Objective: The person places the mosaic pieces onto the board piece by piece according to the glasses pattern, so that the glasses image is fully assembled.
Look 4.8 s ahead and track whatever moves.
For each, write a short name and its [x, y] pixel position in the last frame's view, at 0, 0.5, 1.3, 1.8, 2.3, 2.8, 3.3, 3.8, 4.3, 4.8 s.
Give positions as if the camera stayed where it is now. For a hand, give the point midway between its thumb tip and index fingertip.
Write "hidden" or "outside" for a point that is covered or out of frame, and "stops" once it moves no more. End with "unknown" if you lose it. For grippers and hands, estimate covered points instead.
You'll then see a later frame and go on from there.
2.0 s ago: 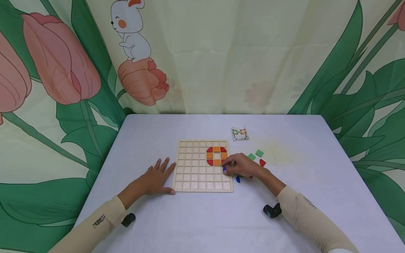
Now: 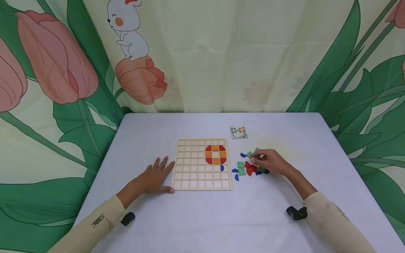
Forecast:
blue semicircle mosaic piece: [243, 155] [243, 155] [243, 155] [241, 155] [240, 154] [235, 160] [228, 169] [224, 172] stops
right hand: [253, 161] [245, 157] [244, 156] [241, 156] [241, 157] [236, 162] [228, 171] [224, 177] stops

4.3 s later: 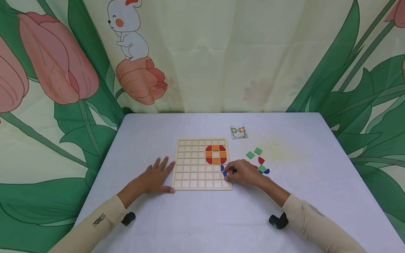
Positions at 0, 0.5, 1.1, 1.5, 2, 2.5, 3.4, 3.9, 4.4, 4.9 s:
blue semicircle mosaic piece: [266, 171] [266, 171] [266, 171] [267, 171] [267, 171] [267, 171] [267, 170] [264, 167] [244, 169] [224, 177]
right hand: [226, 178] [227, 177] [226, 177] [235, 173] [265, 171] [272, 171] [268, 172] [265, 170] [244, 172] [225, 180]

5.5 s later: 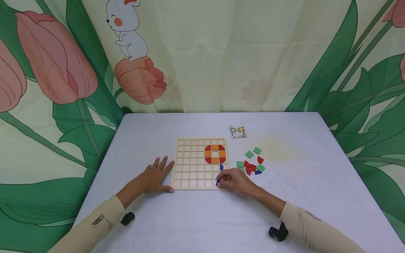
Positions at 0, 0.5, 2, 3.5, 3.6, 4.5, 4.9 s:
green square mosaic piece: [257, 150] [257, 150] [257, 150] [257, 151] [257, 150] [254, 148] [243, 147]
right hand: [219, 184] [221, 184] [219, 185] [261, 150] [260, 150] [255, 149] [244, 148]

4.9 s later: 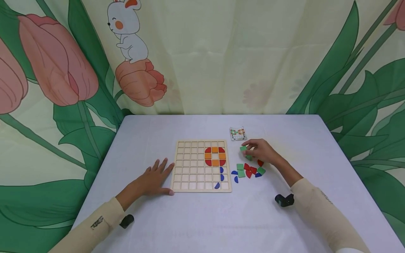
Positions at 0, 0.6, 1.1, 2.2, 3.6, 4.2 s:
green square mosaic piece: [243, 149] [220, 153] [209, 155] [200, 156] stops
right hand: [244, 150] [221, 154] [212, 156] [202, 158] [231, 153] [254, 156]

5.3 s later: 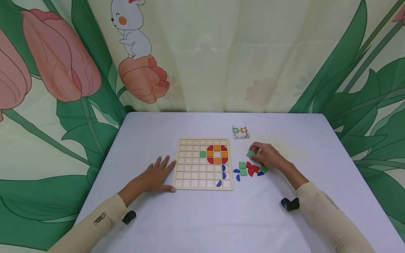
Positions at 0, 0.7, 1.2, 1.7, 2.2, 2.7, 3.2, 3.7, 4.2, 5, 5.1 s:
green square mosaic piece: [251, 154] [241, 153] [228, 154] [216, 154] [207, 152] [202, 151] [197, 152] stops
right hand: [252, 155] [242, 154] [229, 155] [217, 155] [208, 153] [203, 152] [198, 154] [197, 154] [197, 155] [199, 153] [201, 152]

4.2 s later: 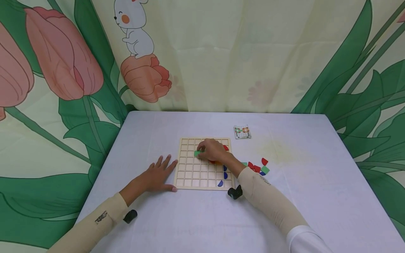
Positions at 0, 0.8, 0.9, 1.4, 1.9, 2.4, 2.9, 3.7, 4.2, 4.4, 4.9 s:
red quarter-circle mosaic piece: [251, 164] [251, 164] [251, 164] [251, 164] [251, 164] [250, 165] [251, 164] [249, 160] [245, 157] [243, 157] [231, 153]
right hand: [199, 155] [201, 153] [202, 152] [229, 152] [251, 161] [251, 165] [250, 166] [247, 164] [243, 160] [241, 159] [230, 155]

